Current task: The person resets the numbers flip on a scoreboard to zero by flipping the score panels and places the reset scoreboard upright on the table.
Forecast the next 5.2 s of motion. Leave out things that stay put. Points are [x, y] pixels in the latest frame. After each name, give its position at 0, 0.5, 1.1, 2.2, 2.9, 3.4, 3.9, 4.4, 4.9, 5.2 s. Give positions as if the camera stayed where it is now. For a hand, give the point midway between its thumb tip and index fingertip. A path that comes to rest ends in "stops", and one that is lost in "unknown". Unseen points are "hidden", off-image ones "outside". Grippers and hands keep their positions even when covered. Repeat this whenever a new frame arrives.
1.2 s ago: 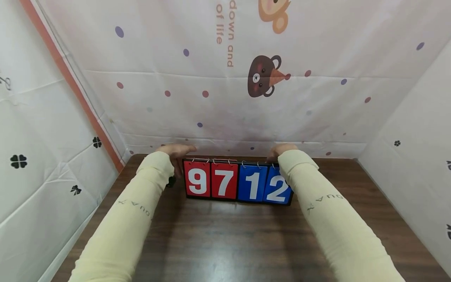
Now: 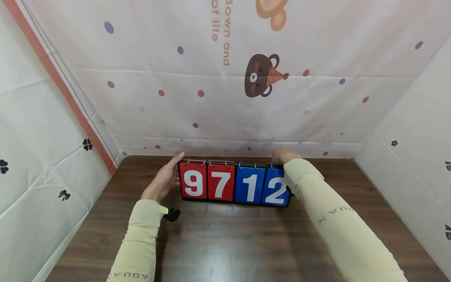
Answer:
blue number card (2/1): hidden hidden [269, 162] [269, 160] [269, 152] [274, 145] [279, 142] [281, 142] [284, 141] [286, 143]
right hand: [278, 166] [278, 164] [274, 160] [274, 153] [278, 142] [286, 131] [292, 125] [298, 125] [301, 126] [303, 127]

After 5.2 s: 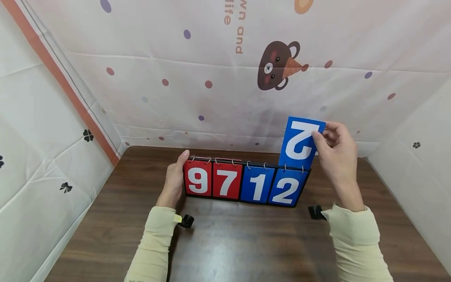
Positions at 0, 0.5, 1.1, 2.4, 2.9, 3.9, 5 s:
flip scoreboard: [242, 182] [242, 181] [242, 182] [242, 182] [243, 182] [243, 181] [241, 170]
blue number card (2/1): [301, 143] [305, 148] [311, 162] [294, 187] [291, 189] [288, 186] [282, 173]
right hand: [322, 127] [327, 133] [329, 161] [305, 206] [298, 209] [291, 204] [283, 192]

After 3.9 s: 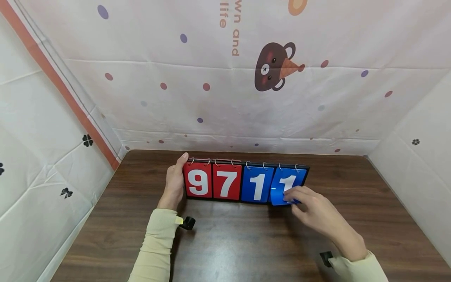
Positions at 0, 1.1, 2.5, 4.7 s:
flip scoreboard: [242, 183] [241, 172] stops
blue number card (2/1): [288, 186] [282, 173] stops
right hand: [291, 205] [283, 193] [277, 140] [273, 148]

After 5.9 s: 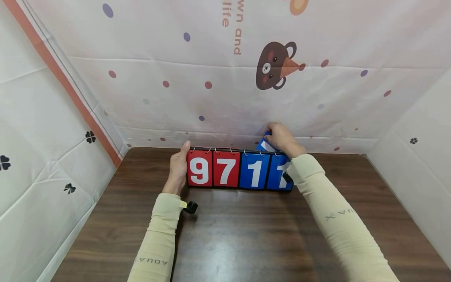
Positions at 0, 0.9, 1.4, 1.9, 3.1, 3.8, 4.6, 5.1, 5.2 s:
blue number card (1/0): [267, 145] [272, 134] [279, 130] [287, 128] [293, 141] [280, 160] [282, 170] stops
right hand: [268, 135] [274, 121] [283, 113] [296, 108] [303, 135] [286, 170] [280, 189] stops

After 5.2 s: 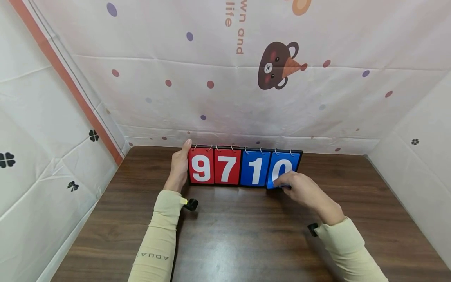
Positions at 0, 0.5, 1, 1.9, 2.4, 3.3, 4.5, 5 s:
right hand: [281, 189] [282, 190] [281, 189] [274, 172] [266, 153] [253, 140] [248, 147] unknown

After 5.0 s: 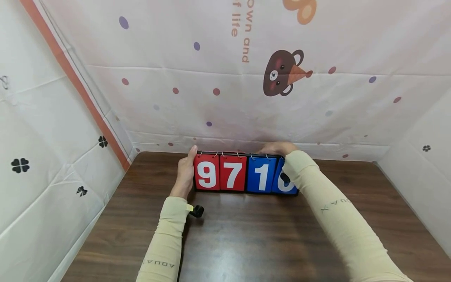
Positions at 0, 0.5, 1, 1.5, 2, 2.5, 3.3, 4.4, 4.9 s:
blue number card (1/0): hidden hidden [258, 148] [254, 149] [252, 148] [253, 145] [257, 139] [264, 132] [268, 138]

